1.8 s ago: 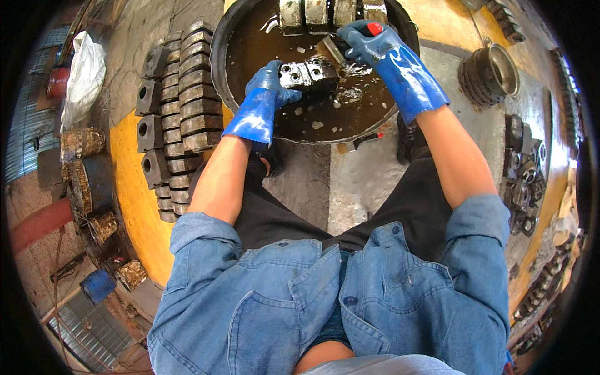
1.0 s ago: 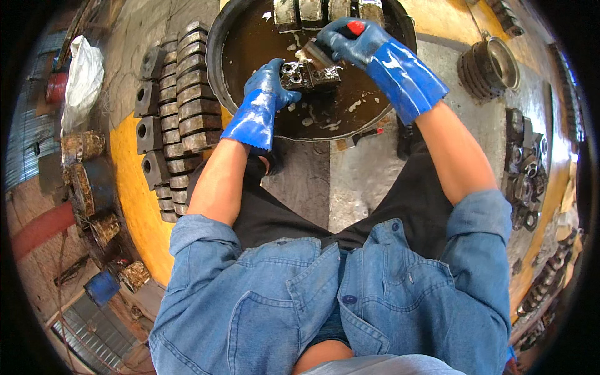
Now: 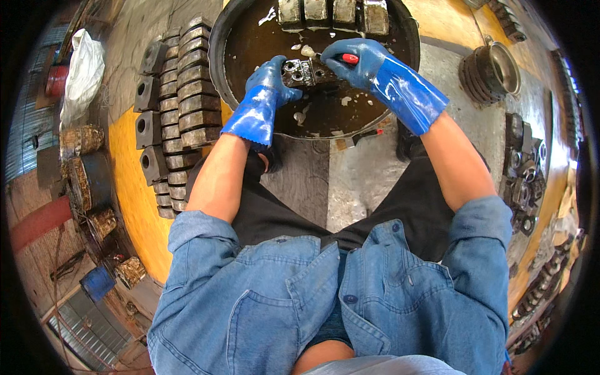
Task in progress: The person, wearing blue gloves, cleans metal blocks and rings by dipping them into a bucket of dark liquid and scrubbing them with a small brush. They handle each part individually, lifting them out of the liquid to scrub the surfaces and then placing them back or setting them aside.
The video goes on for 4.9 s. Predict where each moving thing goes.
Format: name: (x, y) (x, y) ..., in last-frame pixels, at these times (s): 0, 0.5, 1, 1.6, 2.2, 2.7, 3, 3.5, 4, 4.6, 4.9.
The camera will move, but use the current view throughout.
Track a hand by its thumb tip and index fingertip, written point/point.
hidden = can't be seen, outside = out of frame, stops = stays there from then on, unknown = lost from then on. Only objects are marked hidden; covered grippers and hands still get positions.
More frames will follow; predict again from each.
red-handled brush: (334, 59) (323, 58) (326, 42) (334, 51) (361, 47) (367, 47) (362, 44) (364, 42) (375, 45) (382, 29) (378, 24)
curved metal bearing block: (309, 74) (303, 73) (316, 75) (317, 78) (306, 62) (292, 67) (292, 88) (301, 69) (310, 50) (289, 45) (276, 48)
left hand: (297, 95)/(281, 60) (297, 91)/(279, 61) (305, 95)/(286, 63) (306, 94)/(287, 59) (297, 80)/(279, 52) (279, 65)/(278, 70) (269, 65)/(271, 71) (280, 61)/(270, 59) (279, 60)/(285, 36) (325, 64)/(321, 61) (320, 54)/(319, 61)
right hand: (329, 63)/(326, 57) (319, 58)/(315, 50) (322, 30)/(331, 37) (330, 35)/(330, 35) (353, 32)/(359, 38) (357, 35)/(363, 39) (353, 32)/(360, 34) (351, 41)/(358, 40) (361, 44)/(365, 45) (371, 28)/(377, 33) (369, 24)/(373, 26)

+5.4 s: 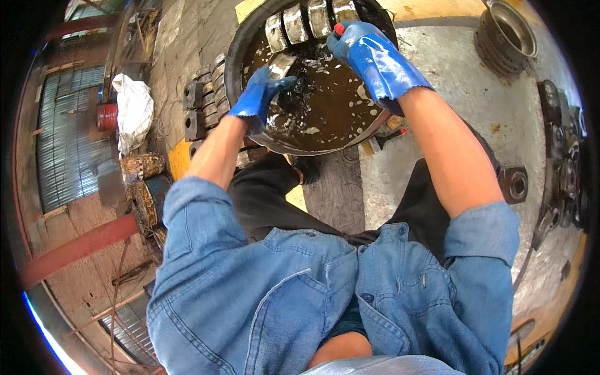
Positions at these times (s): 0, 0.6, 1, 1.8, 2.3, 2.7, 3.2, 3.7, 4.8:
red-handled brush: (338, 32) (338, 75) (339, 82) (342, 58) (342, 57) (341, 55) (343, 54) (337, 59) (335, 62)
curved metal bearing block: (282, 69) (289, 88) (293, 98) (308, 105) (302, 99) stops
curved metal bearing block: (276, 33) (276, 33) (276, 33) (276, 33) (275, 31) (275, 41) (271, 53) (258, 79) hidden
left hand: (290, 76)/(288, 71) (305, 95)/(296, 93) (291, 87)/(299, 90) (294, 117)/(308, 82) (284, 29)/(281, 30) (276, 42)/(273, 51) (285, 59)/(286, 46) (255, 74)/(262, 70) (268, 114)/(268, 115)
right hand: (326, 39)/(338, 36) (326, 70)/(339, 74) (328, 80)/(336, 82) (331, 69)/(338, 69) (331, 60)/(341, 62) (332, 59)/(340, 58) (335, 57)/(342, 56) (330, 62)/(338, 61) (326, 66)/(334, 64)

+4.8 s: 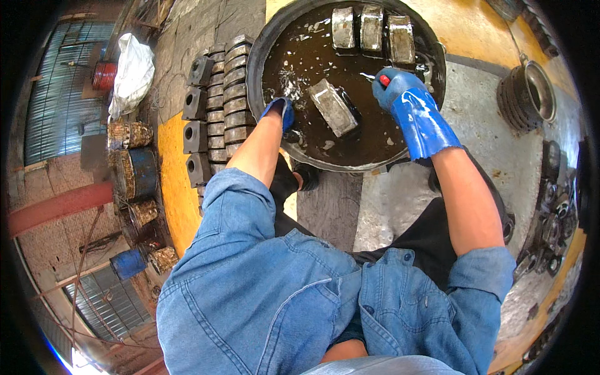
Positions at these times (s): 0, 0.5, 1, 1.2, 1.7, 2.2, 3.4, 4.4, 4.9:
red-handled brush: (383, 81) (387, 74) (382, 71) (384, 73) (384, 75) (373, 76) (291, 55) (287, 46) (298, 31)
curved metal bearing block: (334, 108) (334, 108) (335, 108) (337, 107) (312, 88) (295, 83) (276, 83) (278, 80) (278, 76)
left hand: (285, 109)/(283, 109) (312, 88)/(326, 98) (328, 98)/(340, 102) (331, 96)/(343, 97) (282, 57)/(297, 50) (278, 66)/(286, 66) (284, 84)/(285, 74) (284, 79)/(293, 70) (274, 77)/(284, 68)
right hand: (375, 82)/(380, 83) (381, 77)/(386, 76) (379, 76)/(385, 73) (382, 75)/(387, 73) (378, 80)/(385, 76) (366, 79)/(371, 74) (279, 55)/(278, 45) (277, 56)/(282, 54) (284, 47)/(283, 48)

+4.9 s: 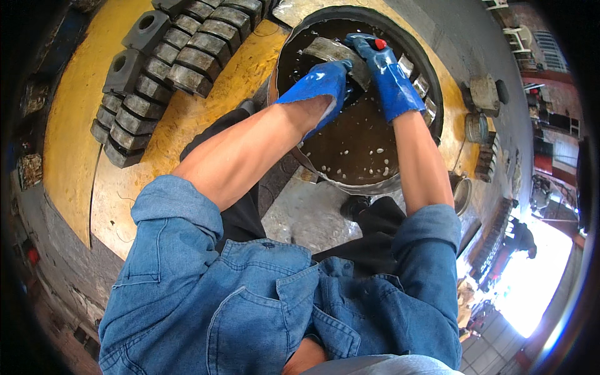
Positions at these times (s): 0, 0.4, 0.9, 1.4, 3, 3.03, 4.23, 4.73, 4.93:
red-handled brush: (378, 44) (396, 65) (389, 69) (382, 67) (352, 116) (350, 116) (367, 120) (349, 119) (364, 122)
curved metal bearing block: (337, 60) (357, 76) (359, 87) (360, 92) (370, 89) (370, 89) (369, 90) (373, 89) (375, 91)
left hand: (350, 66)/(363, 68) (370, 88)/(372, 89) (360, 89)/(350, 82) (354, 93)/(369, 66) (365, 102)/(357, 70) (366, 102)/(357, 70) (366, 101)/(361, 68) (370, 102)/(364, 68) (375, 102)/(370, 68)
right hand: (354, 40)/(347, 37) (371, 57)/(365, 54) (369, 64)/(368, 60) (365, 63)/(365, 59) (350, 111)/(350, 107) (349, 112)/(349, 107) (366, 111)/(366, 110) (349, 116)/(352, 111) (363, 116)/(365, 114)

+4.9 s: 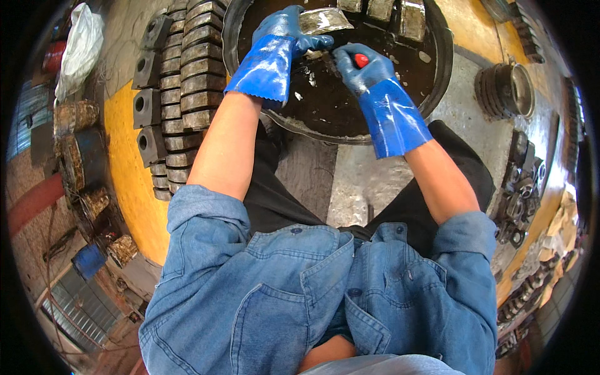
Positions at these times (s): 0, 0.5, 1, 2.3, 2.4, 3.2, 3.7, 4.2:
red-handled brush: (343, 61) (350, 63) (327, 69) (341, 57) (351, 52) (332, 60) (342, 57) (323, 65)
right hand: (336, 57)/(339, 53) (344, 56)/(344, 52) (324, 64)/(324, 58) (339, 47)/(341, 45) (342, 42)/(343, 43) (328, 51)/(330, 51) (332, 52)/(335, 48) (320, 58)/(322, 53)

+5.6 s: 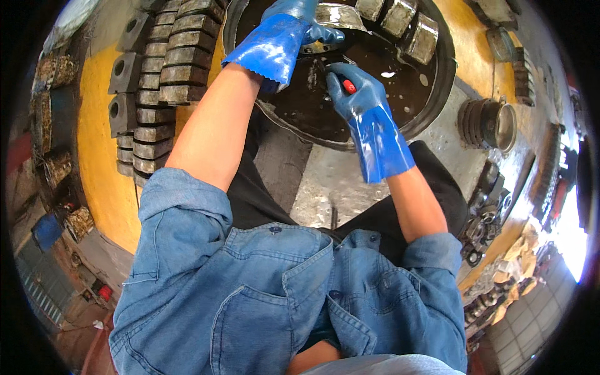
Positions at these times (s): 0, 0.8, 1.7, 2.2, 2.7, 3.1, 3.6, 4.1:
red-handled brush: (339, 81) (329, 76) (362, 91) (356, 98) (344, 79) (326, 84) (342, 92) (348, 95)
left hand: outside/(329, 8) outside/(326, 6) (335, 18)/(316, 4) (336, 37)/outside (345, 35)/(321, 2) (343, 28)/(326, 7) (327, 32)/outside (336, 30)/(315, 2)
right hand: (331, 75)/(334, 67) (320, 74)/(319, 64) (352, 87)/(354, 79) (349, 94)/(349, 86) (331, 75)/(332, 64) (319, 80)/(321, 70) (333, 92)/(334, 81) (342, 91)/(342, 81)

